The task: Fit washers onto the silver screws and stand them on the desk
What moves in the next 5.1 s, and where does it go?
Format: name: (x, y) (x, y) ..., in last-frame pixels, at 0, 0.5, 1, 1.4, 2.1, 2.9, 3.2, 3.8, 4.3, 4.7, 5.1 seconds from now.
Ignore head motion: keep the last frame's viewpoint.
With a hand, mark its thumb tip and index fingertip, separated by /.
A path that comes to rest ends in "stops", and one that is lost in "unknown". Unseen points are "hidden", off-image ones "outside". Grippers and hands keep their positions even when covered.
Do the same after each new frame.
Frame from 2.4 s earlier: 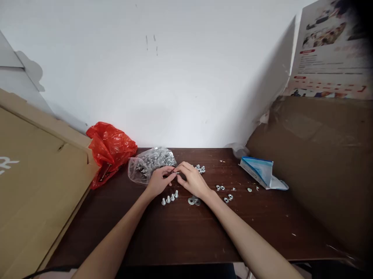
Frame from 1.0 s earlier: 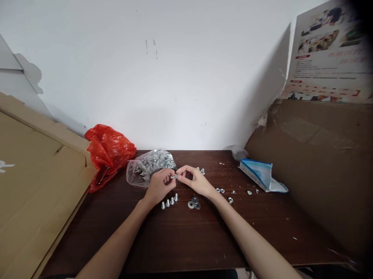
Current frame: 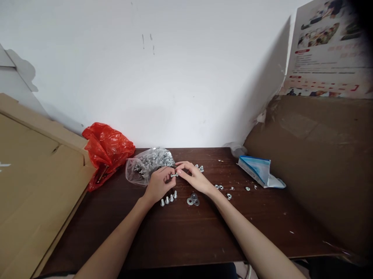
left hand: (173, 177)/(175, 176) (173, 177)/(175, 176) (174, 176)/(175, 177) (173, 177)/(175, 176) (174, 178)/(175, 178) (174, 174)/(175, 174) (174, 175)/(176, 174) (173, 174)/(172, 183) (180, 175)/(177, 187) (178, 172)/(175, 183) (177, 171)/(172, 181)
right hand: (178, 172)/(177, 172) (177, 173)/(179, 176) (175, 176)/(176, 177) (175, 175)/(176, 173) (178, 173)/(184, 160) (176, 173)/(172, 171) (178, 173)/(171, 170) (176, 174)/(174, 170) (173, 173)/(173, 174) (175, 171)/(183, 183) (175, 172)/(179, 176)

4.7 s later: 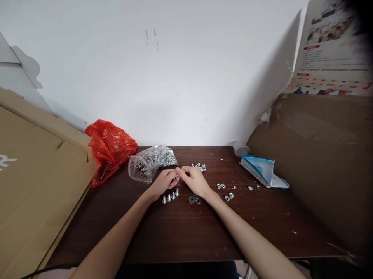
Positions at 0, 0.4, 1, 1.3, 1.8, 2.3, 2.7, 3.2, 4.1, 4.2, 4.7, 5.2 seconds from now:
silver screw: (177, 177) (176, 175) (179, 173) (180, 171) (179, 168) (179, 172) (177, 184) (173, 189) stops
flat silver washer: hidden hidden hidden hidden (181, 167) (187, 169) (184, 175) (182, 180) (190, 186) (191, 186) (195, 189) (194, 188)
left hand: (180, 170)/(177, 181) (179, 169)/(174, 179) (179, 169)/(179, 167) (178, 168)/(178, 167) (178, 170)/(179, 171) (181, 175)/(179, 174) (176, 168)/(176, 164) stops
right hand: (177, 169)/(185, 181) (177, 170)/(181, 174) (173, 178)/(171, 174) (176, 175)/(174, 169) (182, 170)/(180, 165) (179, 170)/(179, 171) (177, 179)/(178, 181) (174, 185)/(172, 187) (213, 170)/(217, 176) (211, 171)/(214, 177) (195, 190)/(193, 192) (206, 170)/(207, 174)

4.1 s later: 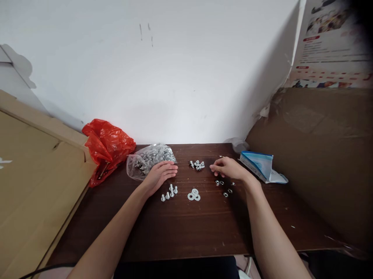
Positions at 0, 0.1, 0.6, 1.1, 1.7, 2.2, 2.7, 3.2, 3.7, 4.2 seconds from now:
silver screw with washer and nut: (202, 167) (202, 167) (202, 167) (202, 167) (202, 167) (202, 167) (201, 165) (181, 164) (178, 168) (178, 168)
left hand: (171, 165)/(174, 164) (171, 165)/(174, 164) (171, 165)/(171, 161) (171, 166)/(172, 162) (172, 167)/(173, 164) (172, 167)/(173, 164) (172, 167)/(173, 164) (179, 169)/(179, 168) stops
right hand: (211, 167)/(215, 174) (209, 168)/(213, 174) (194, 188)/(191, 189) (204, 167)/(206, 171) (210, 163)/(210, 168) (210, 166)/(213, 173) (202, 165)/(200, 165) (185, 165)/(183, 162) (179, 166)/(178, 165) (179, 169)/(181, 173)

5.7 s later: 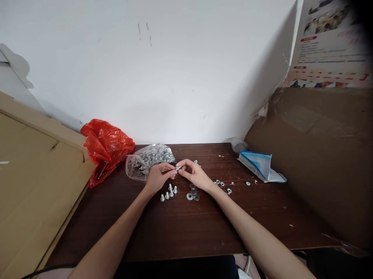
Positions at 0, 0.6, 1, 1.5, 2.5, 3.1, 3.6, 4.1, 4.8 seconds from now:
left hand: (177, 172)/(175, 171) (179, 173)/(176, 172) (179, 174)/(177, 172) (179, 174)/(176, 172) (179, 173)/(176, 171) (179, 173)/(176, 171) (179, 173)/(176, 171) (178, 172)/(177, 169) (173, 169)/(171, 177)

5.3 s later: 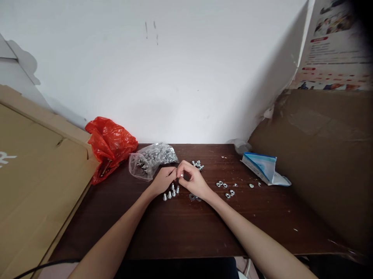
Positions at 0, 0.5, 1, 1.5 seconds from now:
right hand: (181, 178)/(179, 178) (178, 168)/(180, 164) (178, 170)/(179, 170) (179, 171)/(179, 169)

